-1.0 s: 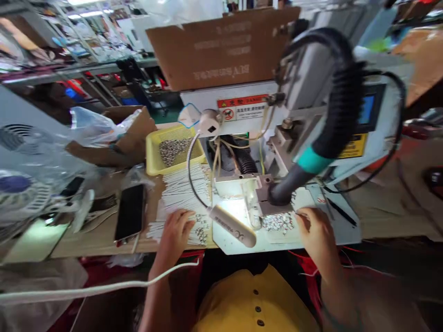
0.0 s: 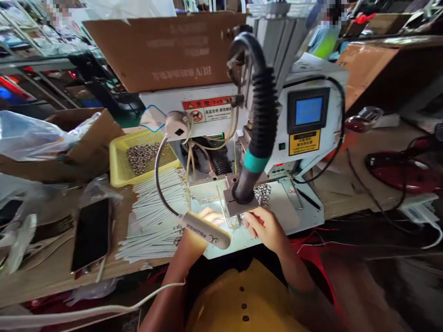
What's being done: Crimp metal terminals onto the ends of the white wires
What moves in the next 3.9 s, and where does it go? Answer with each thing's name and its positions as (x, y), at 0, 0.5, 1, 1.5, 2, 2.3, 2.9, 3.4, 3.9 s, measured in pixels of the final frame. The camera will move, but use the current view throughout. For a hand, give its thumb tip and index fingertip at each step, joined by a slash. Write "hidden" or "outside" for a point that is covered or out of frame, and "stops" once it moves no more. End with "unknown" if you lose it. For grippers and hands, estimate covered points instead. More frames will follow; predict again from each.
white wire: (221, 221) (223, 224) (222, 223) (223, 222) (223, 223) (223, 223) (161, 224) hidden hidden
left hand: (216, 219)/(225, 223) (225, 218)/(225, 232) (224, 218)/(223, 228) (228, 217)/(225, 233) (225, 218)/(225, 223) (225, 219)/(223, 225) (166, 229)/(170, 222) (174, 216)/(180, 215) (175, 211)/(180, 212)
right hand: (245, 214)/(247, 223) (237, 215)/(245, 225) (237, 215)/(245, 222) (239, 215)/(249, 226) (237, 216)/(244, 222) (237, 216)/(245, 223) (278, 219)/(274, 222) (273, 220)/(277, 219) (265, 219)/(261, 213)

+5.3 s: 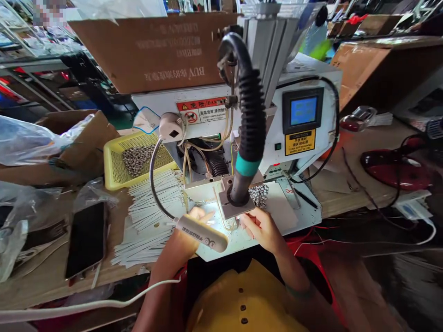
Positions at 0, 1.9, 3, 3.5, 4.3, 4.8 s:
white wire: hidden hidden hidden (155, 212) (219, 224) (220, 224)
right hand: (241, 215)/(243, 224) (240, 224)/(241, 234) (264, 222)/(263, 217) (262, 220)/(264, 224) (235, 215)/(241, 225) (234, 217)/(240, 223)

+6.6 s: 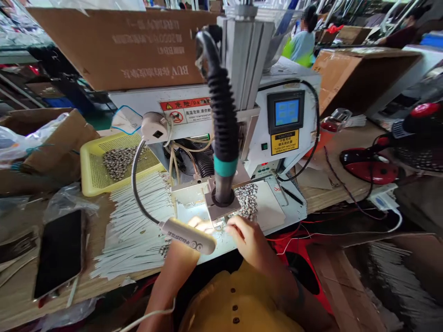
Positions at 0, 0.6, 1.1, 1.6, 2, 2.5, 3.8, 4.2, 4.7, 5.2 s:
bundle of white wires with terminals: (130, 261) (130, 261) (130, 261) (130, 261) (130, 261) (130, 261) (130, 261) (130, 261) (135, 263) outside
white wire: (200, 228) (147, 240) hidden hidden hidden hidden hidden hidden hidden hidden
white wire: hidden hidden (154, 216) (210, 227) (210, 227) (210, 226) (210, 225) (178, 241) hidden hidden
right hand: (231, 224)/(231, 232) (256, 214)/(258, 215) (243, 220)/(243, 222) (225, 215)/(231, 225) (223, 217)/(230, 224) (224, 218)/(230, 224) (224, 218)/(232, 225) (239, 214)/(238, 218) (255, 205)/(256, 203) (255, 206)/(258, 206)

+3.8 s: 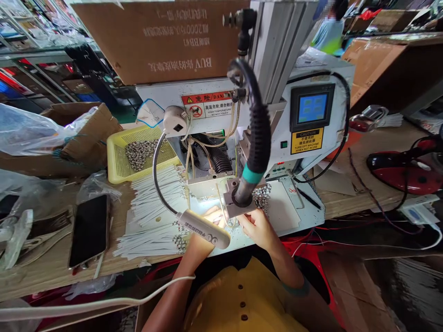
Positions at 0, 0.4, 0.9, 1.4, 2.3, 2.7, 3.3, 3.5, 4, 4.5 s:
bundle of white wires with terminals: (151, 244) (151, 244) (150, 248) (83, 311) outside outside hidden hidden hidden hidden
pile of plain white wires: (158, 196) (158, 196) (158, 196) (158, 196) (158, 196) (158, 196) (150, 188) (153, 189) (149, 194) (157, 188)
white wire: (221, 219) (191, 232) hidden hidden hidden hidden hidden hidden hidden hidden
left hand: (226, 215)/(226, 225) (199, 226)/(209, 226) (182, 258)/(167, 227) (118, 279)/(111, 283) unknown
right hand: (236, 215)/(243, 222) (251, 212)/(250, 216) (268, 204)/(270, 203) (268, 205)/(270, 205) unknown

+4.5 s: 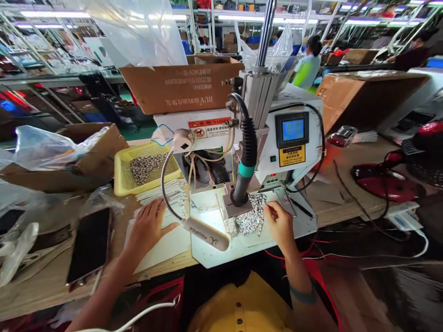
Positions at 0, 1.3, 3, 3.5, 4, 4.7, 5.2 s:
white wire: hidden (164, 214) (219, 229) (220, 228) (219, 230) (164, 258) (164, 258)
left hand: (175, 221)/(169, 202) (166, 214)/(168, 212) (221, 228)/(221, 236) (223, 225)/(222, 239) (216, 233)/(220, 242) (174, 230)/(178, 226) (156, 223)/(159, 221)
right hand: (264, 206)/(263, 210) (270, 213)/(267, 215) (235, 223)/(241, 229) (234, 224)/(240, 228) (241, 227)/(241, 236) (267, 217)/(271, 218) (262, 226)/(261, 226)

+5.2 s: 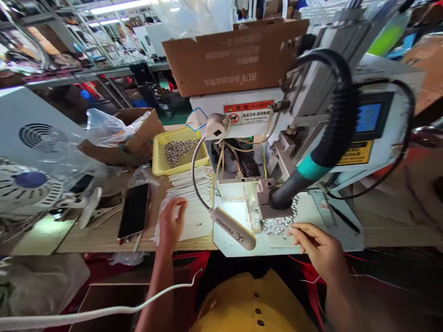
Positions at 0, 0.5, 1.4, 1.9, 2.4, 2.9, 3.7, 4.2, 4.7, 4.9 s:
white wire: (180, 201) (242, 224) (243, 222) (240, 225) (190, 235) hidden hidden hidden hidden hidden
white wire: hidden hidden hidden hidden hidden (189, 199) (242, 224) (243, 222) (242, 222) (172, 226)
left hand: (184, 204)/(187, 202) (247, 220)/(247, 227) (251, 218)/(239, 230) (232, 223)/(234, 233) (197, 220)/(201, 218) (190, 204)/(196, 202) (246, 218)/(246, 230) (250, 219)/(242, 233) (238, 220)/(243, 229) (194, 218)/(194, 214)
right hand: (292, 230)/(289, 228) (259, 217)/(265, 227) (258, 220)/(264, 226) (271, 225)/(269, 233) (294, 217)/(297, 217) (282, 223)/(277, 225) (259, 218)/(265, 229) (259, 219)/(266, 227) (267, 220)/(268, 231) (297, 215)/(296, 217)

